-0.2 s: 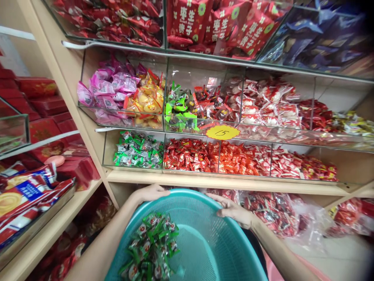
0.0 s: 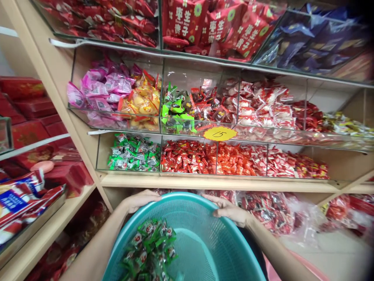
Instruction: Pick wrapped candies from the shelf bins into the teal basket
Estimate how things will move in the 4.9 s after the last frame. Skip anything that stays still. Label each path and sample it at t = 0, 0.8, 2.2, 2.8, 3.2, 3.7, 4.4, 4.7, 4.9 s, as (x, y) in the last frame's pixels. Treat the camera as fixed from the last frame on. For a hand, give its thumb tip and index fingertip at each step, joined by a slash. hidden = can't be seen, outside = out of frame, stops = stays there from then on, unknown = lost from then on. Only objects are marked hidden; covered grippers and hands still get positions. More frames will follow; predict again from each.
teal plastic basket: (184, 245) (182, 249) (180, 271) (179, 259) (181, 251) (181, 251) (182, 254) (180, 264) (181, 265)
red wrapped candy: hidden hidden hidden hidden hidden hidden (207, 162) (183, 208) (184, 232)
left hand: (163, 198)/(163, 204) (164, 195)/(166, 196) stops
right hand: (214, 217)/(202, 194) (208, 172)/(204, 170) (186, 232)/(185, 224) (183, 232)/(181, 218) (192, 184)/(192, 185) (200, 166)/(202, 163) (209, 161)/(210, 165) (189, 202)/(191, 206) (187, 224)/(188, 227)

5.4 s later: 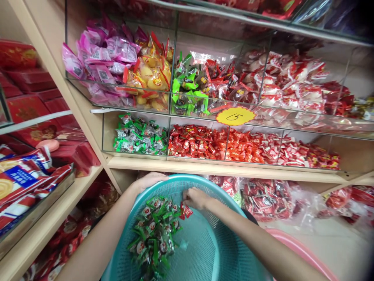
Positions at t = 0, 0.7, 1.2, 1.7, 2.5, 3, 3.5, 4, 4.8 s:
red wrapped candy: hidden hidden hidden (191, 179) (193, 207) (193, 207) (193, 207) (193, 207) hidden
red candy with yellow print: hidden hidden hidden hidden hidden hidden hidden (192, 193) (190, 206)
right hand: (186, 204)/(186, 204) (205, 150)/(205, 147) (207, 142)/(205, 143) (199, 180)/(198, 182) (195, 190)/(191, 191) (207, 147)/(209, 147) (214, 142)/(213, 143) (199, 188)/(198, 192) (194, 198)/(192, 200)

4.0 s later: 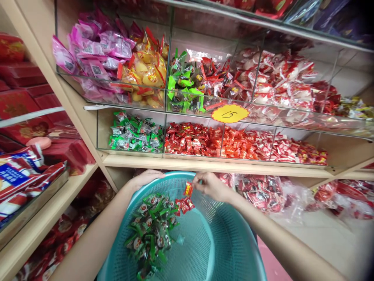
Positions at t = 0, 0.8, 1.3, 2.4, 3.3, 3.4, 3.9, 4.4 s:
teal plastic basket: (182, 233) (182, 230) (184, 225) (185, 224) (184, 233) (184, 232) (185, 224) (185, 227)
red candy with yellow print: (188, 190) (187, 203) stops
right hand: (195, 185)/(195, 188) (190, 194)/(189, 197) (199, 144)/(199, 143) (199, 140)/(203, 133) (199, 200)/(192, 192) (198, 199)/(191, 193) (194, 160)/(193, 159) (187, 144)/(191, 143)

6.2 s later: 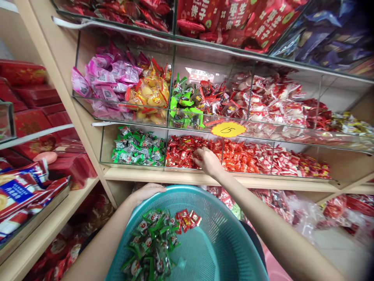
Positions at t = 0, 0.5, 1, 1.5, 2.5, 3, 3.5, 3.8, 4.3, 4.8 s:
teal plastic basket: (186, 241) (187, 242) (183, 255) (184, 254) (183, 244) (179, 238) (180, 239) (179, 246) (180, 261) (181, 262)
red wrapped candy: hidden hidden (198, 184) (193, 212) (190, 214) (189, 215) (188, 218) (188, 218) (188, 218) hidden
red wrapped candy: hidden hidden hidden hidden hidden hidden hidden hidden (203, 173) (179, 240)
right hand: (195, 158)/(194, 155) (195, 159)/(195, 155) (200, 188)/(199, 184) (195, 214)/(193, 211) (190, 210)/(191, 208) (189, 210)/(189, 209) (205, 175)/(205, 178) (209, 160)/(209, 160) (206, 173)/(204, 176) (183, 235)/(183, 240)

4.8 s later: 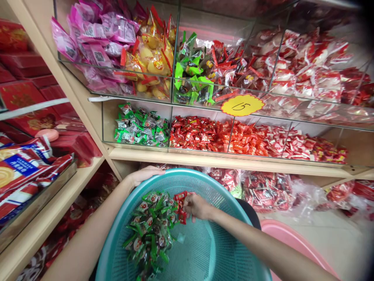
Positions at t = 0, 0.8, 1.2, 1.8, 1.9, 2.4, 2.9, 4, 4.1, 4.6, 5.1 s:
teal plastic basket: (183, 232) (183, 220) (184, 223) (185, 229) (184, 230) (184, 225) (184, 216) (183, 220) (182, 221) (182, 237) (182, 242)
red wrapped candy: hidden hidden hidden (191, 197) (191, 208) (191, 215) stops
red wrapped candy: hidden hidden hidden hidden hidden hidden hidden (195, 179) (194, 181) (195, 195) (198, 202)
right hand: (185, 210)/(185, 214) (185, 133)/(195, 137) (190, 130)/(198, 133) (191, 201)/(195, 203) (191, 212)/(196, 213) (187, 207)/(195, 208) (185, 137)/(188, 137) (200, 179)/(198, 182) (200, 183)/(197, 183) (198, 199)/(194, 192) (199, 207)/(198, 201)

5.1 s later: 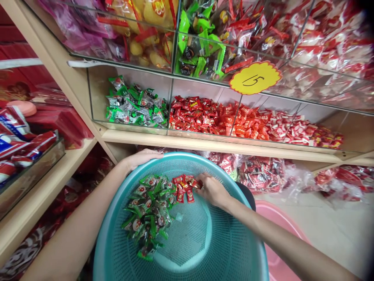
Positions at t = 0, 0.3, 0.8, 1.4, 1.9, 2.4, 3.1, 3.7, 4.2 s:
teal plastic basket: (181, 221) (181, 215) (182, 200) (181, 203) (182, 212) (184, 202) (182, 196) (182, 202) (181, 211)
red wrapped candy: (196, 184) (199, 192) (199, 196) stops
red wrapped candy: hidden hidden hidden (186, 111) (183, 177) (182, 183) (183, 187) stops
red wrapped candy: hidden hidden hidden hidden hidden hidden hidden (197, 112) (180, 169)
right hand: (197, 189)/(196, 184) (202, 197)/(200, 192) (195, 129)/(192, 132) (180, 115)/(187, 115) (182, 179)/(182, 173) (180, 188)/(182, 181) (197, 118)/(192, 106) (196, 115)/(197, 109) (181, 175)/(179, 168)

